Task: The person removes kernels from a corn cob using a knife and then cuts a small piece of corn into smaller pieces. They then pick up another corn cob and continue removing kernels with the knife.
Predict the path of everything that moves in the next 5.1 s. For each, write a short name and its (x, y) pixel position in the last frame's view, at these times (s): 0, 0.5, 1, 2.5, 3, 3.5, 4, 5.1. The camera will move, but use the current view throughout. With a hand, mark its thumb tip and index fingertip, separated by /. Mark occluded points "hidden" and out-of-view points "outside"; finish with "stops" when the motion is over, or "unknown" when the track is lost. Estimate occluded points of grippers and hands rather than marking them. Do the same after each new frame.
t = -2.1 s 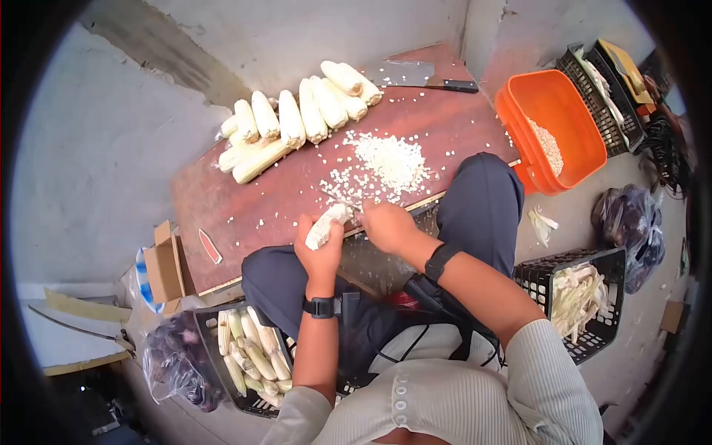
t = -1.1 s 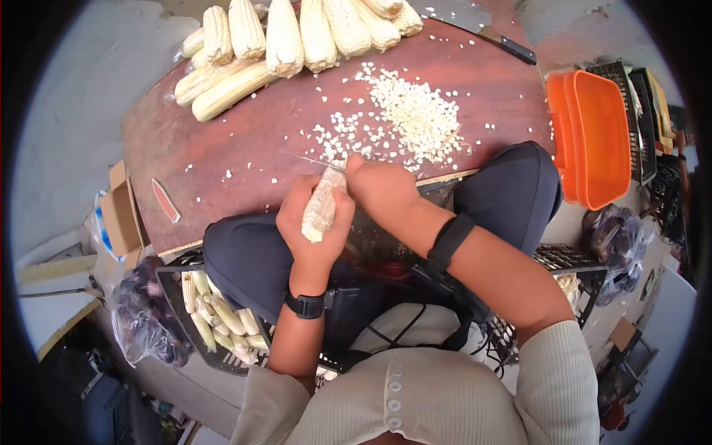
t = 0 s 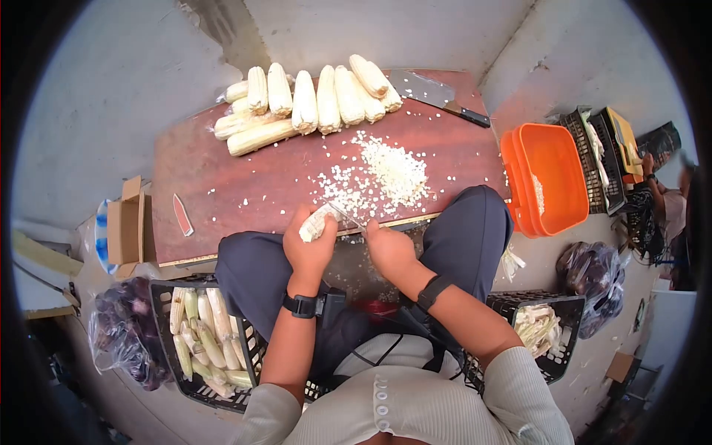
white corn cob: (319, 221) (329, 219) (313, 218) (273, 215) (273, 218) (282, 214) (284, 211) (290, 208)
small paring knife: (350, 219) (336, 203) (355, 193) (354, 202) (347, 210) (357, 226) (382, 191) (353, 201)
left hand: (329, 217)/(319, 217) (335, 212)/(327, 211) (319, 213)/(315, 217) (265, 210)/(266, 209) (266, 212)/(265, 210) (275, 206)/(275, 207) (277, 204)/(276, 203) (289, 201)/(284, 201)
right hand: (373, 238)/(377, 236) (350, 220)/(354, 217) (354, 211)/(364, 211) (357, 224)/(369, 222) (357, 230)/(368, 228) (377, 239)/(386, 236) (398, 207)/(408, 207) (362, 215)/(371, 217)

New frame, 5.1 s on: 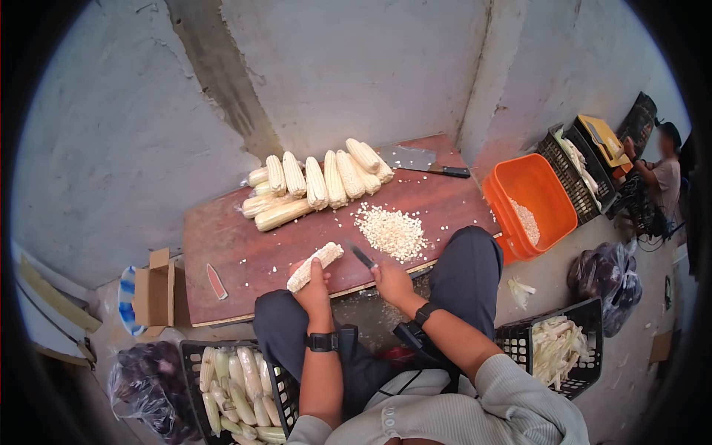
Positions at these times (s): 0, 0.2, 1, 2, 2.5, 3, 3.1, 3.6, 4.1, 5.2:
white corn cob: (315, 266) (329, 265) (349, 264) (335, 261) (352, 268) (331, 263) (332, 262) (346, 262) stops
small paring knife: (365, 259) (372, 246) (349, 252) (351, 258) (341, 258) (348, 250) (342, 257) (352, 266) (353, 267) (342, 248)
left hand: (314, 260)/(309, 261) (333, 264)/(325, 259) (352, 266)/(339, 257) (340, 264)/(333, 258) (355, 270)/(347, 264) (336, 266)/(326, 261) (334, 266)/(325, 261) (340, 268)/(330, 263) (337, 270)/(332, 265) (348, 270)/(339, 262)
right hand: (374, 269)/(382, 270) (388, 264)/(395, 265) (376, 275)/(380, 266) (379, 278)/(384, 273) (380, 270)/(380, 264) (371, 270)/(376, 262) (369, 278)/(375, 271) (379, 286)/(385, 280) (389, 293)/(390, 284) (359, 270)/(367, 265)

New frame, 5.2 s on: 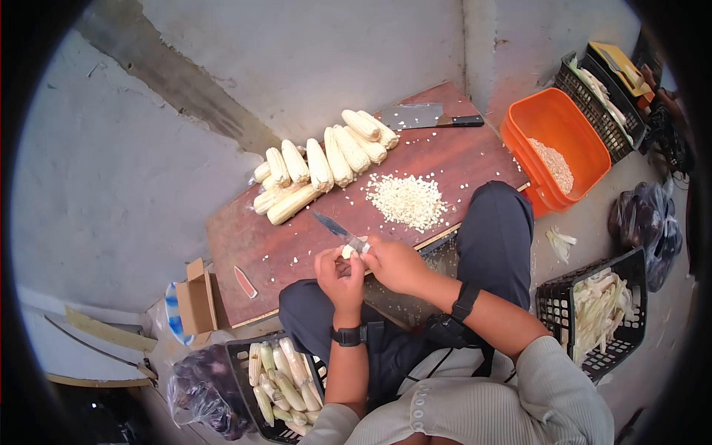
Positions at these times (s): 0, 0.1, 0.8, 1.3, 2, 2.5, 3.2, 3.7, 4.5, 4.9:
small paring knife: (343, 234) (354, 228) (362, 255) (348, 238) (366, 225) (371, 253) (343, 240) (358, 218) (364, 253) (357, 245)
left hand: (355, 255)/(342, 249) (349, 256)/(338, 251) (355, 259)/(347, 253) (373, 256)/(361, 249) (356, 253)/(344, 248) (359, 255)/(349, 251) (360, 253)/(352, 248) (353, 255)/(343, 251) (362, 261)/(352, 257) (374, 259)/(366, 253)
right hand: (364, 255)/(373, 247) (375, 252)/(384, 246) (401, 272)/(403, 270) (382, 253)/(385, 249) (384, 250)/(394, 242) (408, 269)/(410, 263) (374, 251)/(379, 247) (378, 243)/(385, 241) (401, 265)/(403, 263) (389, 253)/(391, 249)

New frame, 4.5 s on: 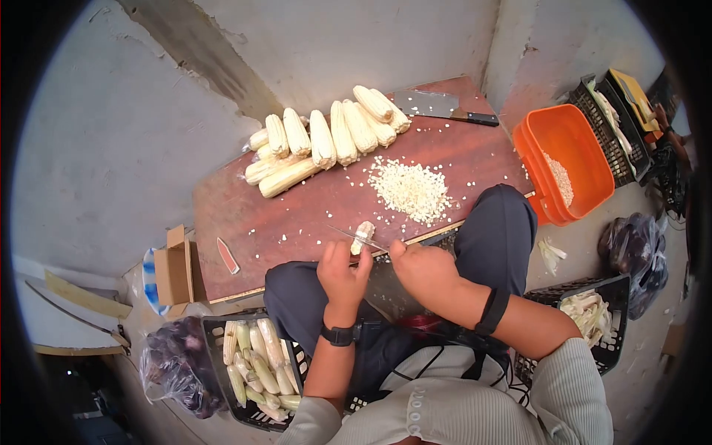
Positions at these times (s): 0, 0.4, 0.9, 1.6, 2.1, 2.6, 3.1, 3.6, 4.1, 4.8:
small paring knife: (366, 241) (358, 231) (360, 209) (373, 245) (359, 237) (347, 227) (370, 221) (376, 244) (370, 237) (353, 226)
left hand: (363, 250)/(353, 244) (376, 250)/(369, 242) (367, 244)/(357, 240) (367, 250)/(353, 248) (367, 251)/(353, 250) (358, 240)/(346, 240) (357, 247)/(343, 246) (365, 247)/(352, 251) (368, 244)/(355, 246) (363, 246)/(352, 251)
right hand: (405, 260)/(407, 257) (391, 244)/(394, 240) (377, 232)/(387, 228) (406, 259)/(408, 255) (394, 251)/(396, 247) (377, 238)/(380, 231) (392, 242)/(396, 234) (416, 259)/(417, 253) (400, 244)/(404, 241) (375, 242)/(383, 234)

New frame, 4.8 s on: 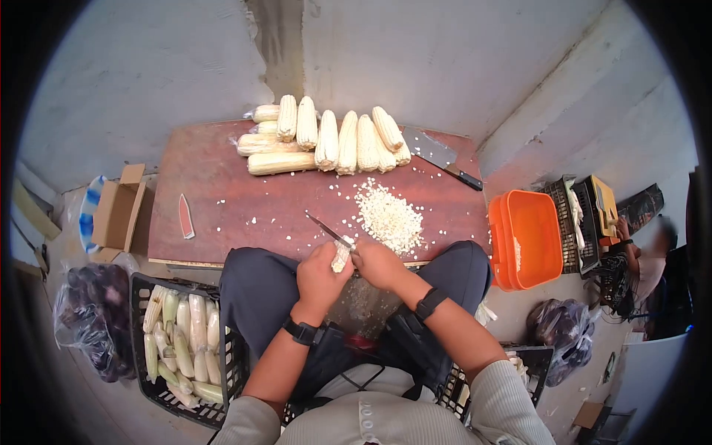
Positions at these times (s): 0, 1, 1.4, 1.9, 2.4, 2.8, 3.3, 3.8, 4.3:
small paring knife: (335, 235) (352, 247) (343, 244) (335, 233) (359, 221) (352, 254) (343, 243) (337, 232) (364, 238)
right hand: (352, 256)/(360, 251) (388, 267)/(387, 259) (368, 252)/(368, 247) (359, 251)/(362, 243) (361, 249)/(371, 252) (381, 274)/(383, 271) (368, 260)/(372, 257) (358, 251)/(361, 248) (373, 257)/(377, 253)

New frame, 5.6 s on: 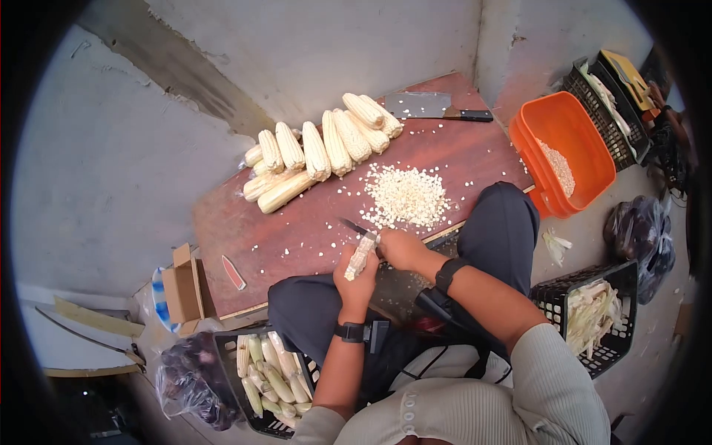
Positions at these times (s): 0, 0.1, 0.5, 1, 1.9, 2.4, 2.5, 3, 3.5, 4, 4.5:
white corn cob: (360, 256) (358, 256) (353, 257) (352, 250) (338, 254) (339, 253) (337, 254) (352, 262) (676, 217) hidden hidden
small paring knife: (360, 230) (371, 222) (377, 246) (376, 243) (382, 229) (380, 236) (381, 230) (377, 241) (390, 210) (404, 173) (310, 163)
left hand: (372, 253)/(366, 256) (368, 254)/(362, 256) (364, 255)/(359, 255) (366, 244)/(362, 250) (346, 243)/(353, 248) (344, 243)/(351, 248) (338, 242)/(350, 247) (344, 247)/(366, 266) (342, 252)/(362, 269) (354, 253)/(359, 258) (342, 247)/(341, 245)
right hand: (381, 246)/(385, 242) (386, 246)/(389, 249) (400, 257)/(404, 253) (403, 254)/(404, 251) (393, 237)/(402, 230) (398, 259)/(403, 253) (394, 250)/(402, 245) (383, 266)/(388, 272) (627, 239)/(610, 238) (403, 205)/(395, 208) (313, 194)/(320, 182)

